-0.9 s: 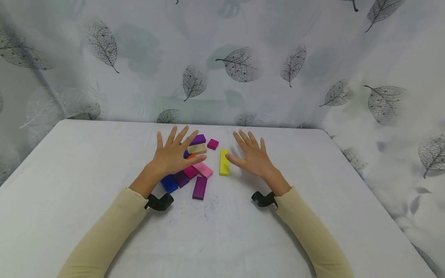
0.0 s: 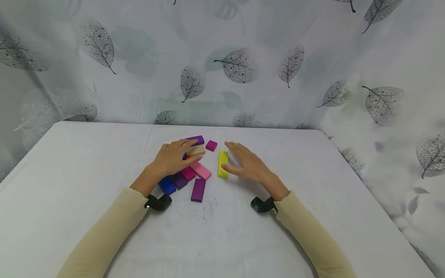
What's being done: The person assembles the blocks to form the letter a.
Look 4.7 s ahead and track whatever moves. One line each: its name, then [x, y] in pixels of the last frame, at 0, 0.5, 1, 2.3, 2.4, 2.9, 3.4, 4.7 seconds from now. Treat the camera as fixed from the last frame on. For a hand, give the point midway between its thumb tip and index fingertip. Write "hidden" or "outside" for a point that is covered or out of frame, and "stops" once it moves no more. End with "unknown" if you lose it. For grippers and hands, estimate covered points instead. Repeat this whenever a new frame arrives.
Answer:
natural wood block: [196, 151] [196, 151] [196, 151] [199, 153] [199, 153] [203, 153] [205, 154] [208, 154]
right hand: [226, 155] [224, 162] [224, 167] [226, 167] [226, 167] [226, 168] [225, 168] [225, 160]

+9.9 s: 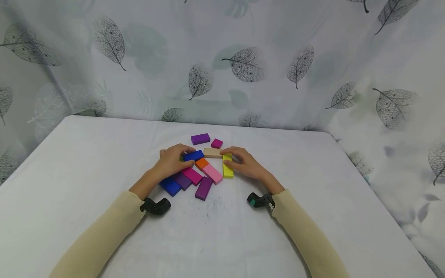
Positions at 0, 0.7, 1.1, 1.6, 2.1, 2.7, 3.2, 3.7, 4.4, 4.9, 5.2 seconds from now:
small orange block: [202, 163] [202, 163] [202, 163] [202, 163] [202, 163] [201, 164] [202, 164] [204, 161] [213, 165] [226, 173] [232, 181]
left hand: [195, 156] [196, 155] [196, 155] [198, 155] [204, 162] [204, 165] [205, 165] [207, 162] [215, 166] [230, 174] [235, 182]

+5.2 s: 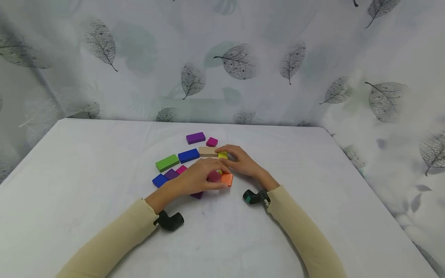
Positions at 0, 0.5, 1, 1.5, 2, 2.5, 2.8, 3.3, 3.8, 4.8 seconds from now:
left hand: [229, 180] [229, 184] [228, 183] [226, 180] [225, 181] [226, 181] [225, 179] [220, 175] [215, 177] [212, 179]

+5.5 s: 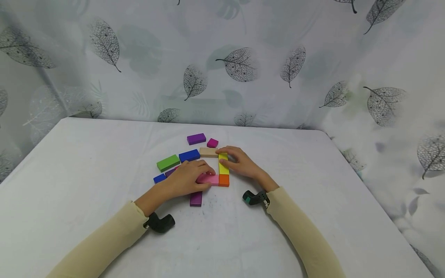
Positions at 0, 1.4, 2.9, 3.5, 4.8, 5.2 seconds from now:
left hand: [214, 181] [212, 179] [191, 181] stops

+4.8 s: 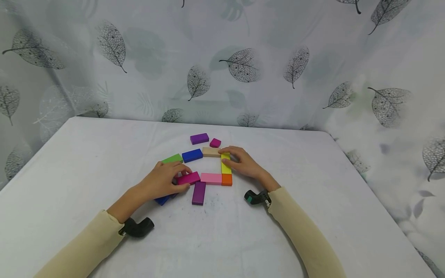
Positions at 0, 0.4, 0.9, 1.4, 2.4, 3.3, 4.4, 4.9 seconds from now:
plum purple block: [199, 193] [199, 193] [199, 193] [199, 193] [199, 197] [194, 203] [183, 204] [178, 203]
left hand: [191, 180] [191, 181] [193, 181] [197, 188] [201, 198] [196, 204] [185, 206] [180, 204]

